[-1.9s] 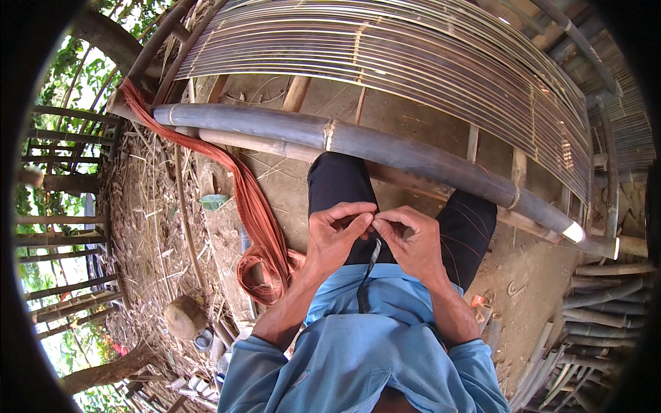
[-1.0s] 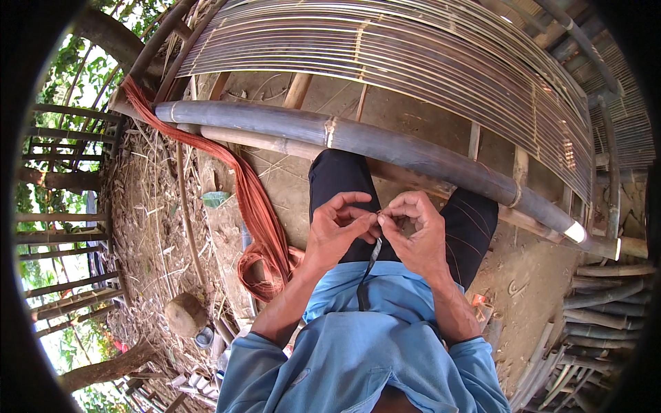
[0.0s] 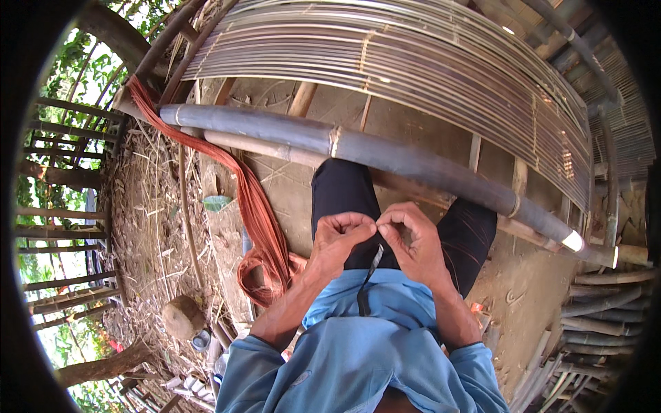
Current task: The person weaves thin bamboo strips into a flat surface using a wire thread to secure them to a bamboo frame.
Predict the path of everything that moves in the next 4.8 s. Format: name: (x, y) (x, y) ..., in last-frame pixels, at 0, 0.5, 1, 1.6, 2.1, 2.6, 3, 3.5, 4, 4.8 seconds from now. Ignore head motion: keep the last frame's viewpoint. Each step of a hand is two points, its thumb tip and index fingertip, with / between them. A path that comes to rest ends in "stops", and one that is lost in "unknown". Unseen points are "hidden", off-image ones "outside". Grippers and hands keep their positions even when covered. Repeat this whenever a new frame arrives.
thin orange thread strand: (376, 225) (370, 170) (361, 133) (346, 202) (356, 192) (353, 180) (348, 165) (350, 175) (346, 175) (364, 161)
left hand: (373, 226)/(371, 227) (349, 172)/(347, 175) (355, 124)/(355, 120) (327, 174)/(345, 169) (343, 169)/(357, 173) (333, 171)/(336, 176) (325, 165)/(327, 165) (340, 176)/(339, 174) (340, 163)/(351, 171) (360, 166)/(359, 162)
right hand: (384, 228)/(384, 223) (391, 169)/(392, 165) (368, 132)/(369, 132) (383, 157)/(370, 162) (371, 213)/(367, 204) (368, 190)/(371, 182) (373, 167)/(372, 164) (363, 177)/(365, 173) (348, 192)/(346, 181) (368, 165)/(365, 160)

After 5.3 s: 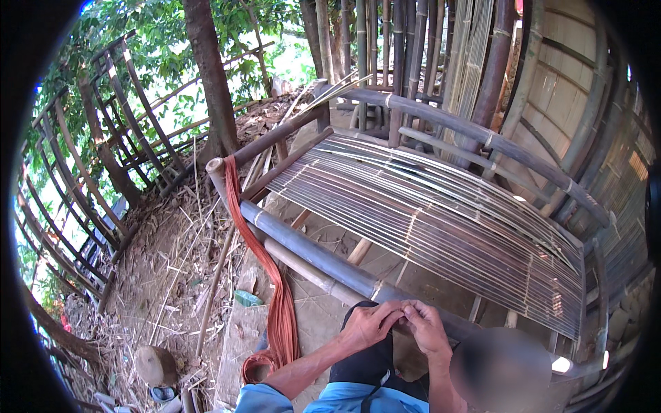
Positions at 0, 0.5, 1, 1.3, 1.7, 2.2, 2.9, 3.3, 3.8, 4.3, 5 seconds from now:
thin orange thread strand: (403, 309) (400, 308) (392, 310) (392, 317) (389, 313) (383, 315) (392, 317) (396, 318) (393, 317) (394, 312) (393, 311)
left hand: (396, 314)/(397, 306) (395, 315)/(394, 308) (390, 315)/(388, 312) (389, 319)/(387, 316) (386, 312)/(387, 309) (378, 312)/(380, 314) (384, 318)/(384, 313) (388, 321)/(391, 315) (390, 313)/(397, 313) (389, 312)/(391, 311) (388, 312)/(387, 311)
right hand: (405, 307)/(398, 307) (402, 310)/(400, 310) (396, 317)/(395, 311) (396, 322)/(396, 317) (392, 318)/(393, 315) (388, 320)/(391, 313) (401, 312)/(399, 312) (402, 312)/(402, 313) (399, 319)/(401, 316) (398, 314)/(400, 312) (397, 313)/(397, 310)

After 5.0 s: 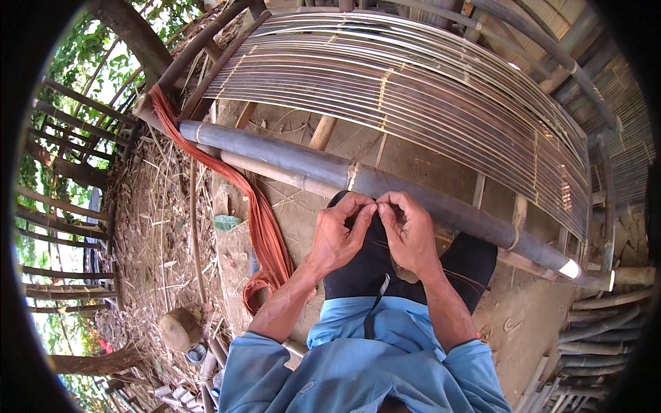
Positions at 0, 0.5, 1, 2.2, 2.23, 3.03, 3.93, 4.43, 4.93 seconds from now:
thin orange thread strand: (377, 204) (379, 202) (375, 205) (369, 218) (369, 220) (395, 198) (388, 194) (375, 195) (378, 260)
left hand: (370, 208)/(369, 206) (372, 207)/(371, 200) (371, 210)/(370, 209) (324, 161)/(342, 186) (320, 149)/(341, 178) (406, 215)/(394, 227) (380, 205)/(373, 225) (370, 191)/(368, 210) (334, 236)/(336, 259)
right hand: (383, 207)/(382, 202) (384, 202)/(373, 203) (379, 208)/(377, 204) (387, 154)/(390, 153) (385, 153)/(387, 152) (393, 168)/(405, 169) (387, 179)/(400, 184) (385, 185)/(390, 186) (371, 210)/(384, 209)

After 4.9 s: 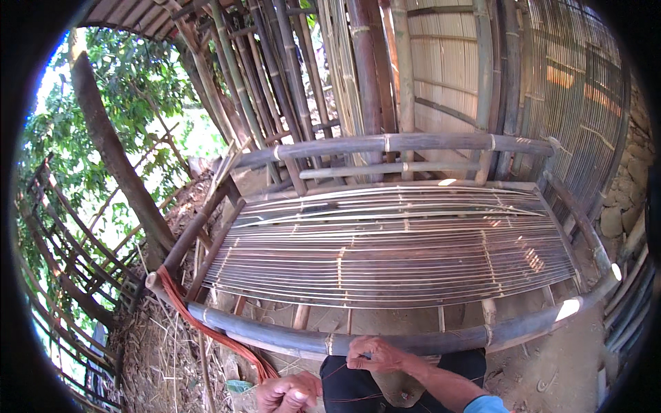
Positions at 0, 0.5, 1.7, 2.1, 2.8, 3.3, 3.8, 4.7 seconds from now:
long bundle of orange thread: (258, 363) (258, 363) (258, 363) (258, 363) (258, 363) (258, 363) (258, 363) (221, 364)
thin orange thread strand: (351, 399) (338, 374) hidden hidden hidden (396, 361) (374, 371) (296, 392)
left hand: (297, 389)/(306, 401) (294, 402)/(288, 389) outside outside unknown
right hand: (348, 366)/(362, 361) (359, 379)/(380, 377) (398, 326)/(400, 327) (397, 328)/(398, 328) (399, 329)/(408, 332) (412, 324)/(426, 328) (425, 318)/(442, 324) (320, 375)/(324, 360)

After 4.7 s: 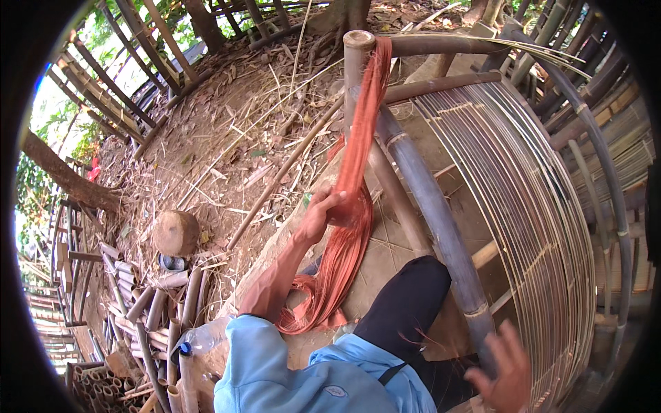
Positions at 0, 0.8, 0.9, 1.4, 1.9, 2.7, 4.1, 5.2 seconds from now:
long bundle of orange thread: (349, 206) (334, 205) (332, 209) (328, 213) (337, 217) (370, 225) (390, 225) (381, 252)
left hand: (338, 193)/(340, 198) (325, 210)/(337, 198) (330, 214)/(339, 198) (335, 217)/(341, 203) (333, 219)/(339, 207) (321, 217)/(328, 222) (325, 241)/(328, 255) (347, 277)/(334, 271)
right hand: (477, 359)/(492, 349) (372, 200)/(352, 200) (364, 209)/(344, 208) (352, 235)/(346, 229) (347, 249)/(351, 229) (392, 247)/(397, 229) (382, 246)/(404, 228) (559, 406)/(558, 399)

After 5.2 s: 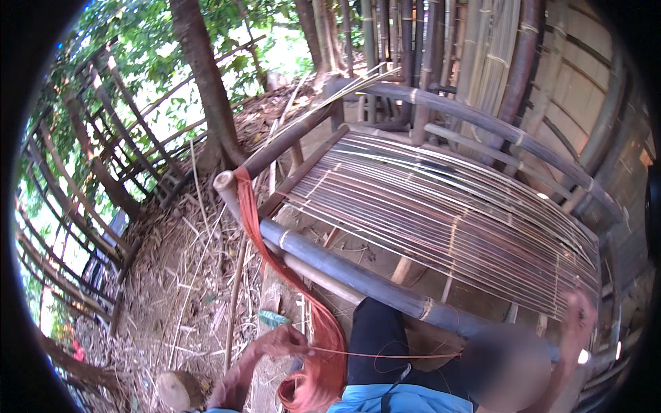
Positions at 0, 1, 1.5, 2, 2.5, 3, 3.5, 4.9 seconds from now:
long bundle of orange thread: (322, 320) (320, 322) (320, 328) (277, 326) (289, 312) stops
thin orange thread strand: (387, 356) hidden hidden hidden (437, 336) (368, 361) (368, 351) (336, 284)
left hand: (309, 352)/(298, 353) (298, 368)/(291, 369) (282, 373)/(281, 369) (254, 334)/(247, 318) (397, 346)/(394, 346) (188, 252)/(193, 258) (303, 230)/(307, 229) (329, 289)/(340, 286)

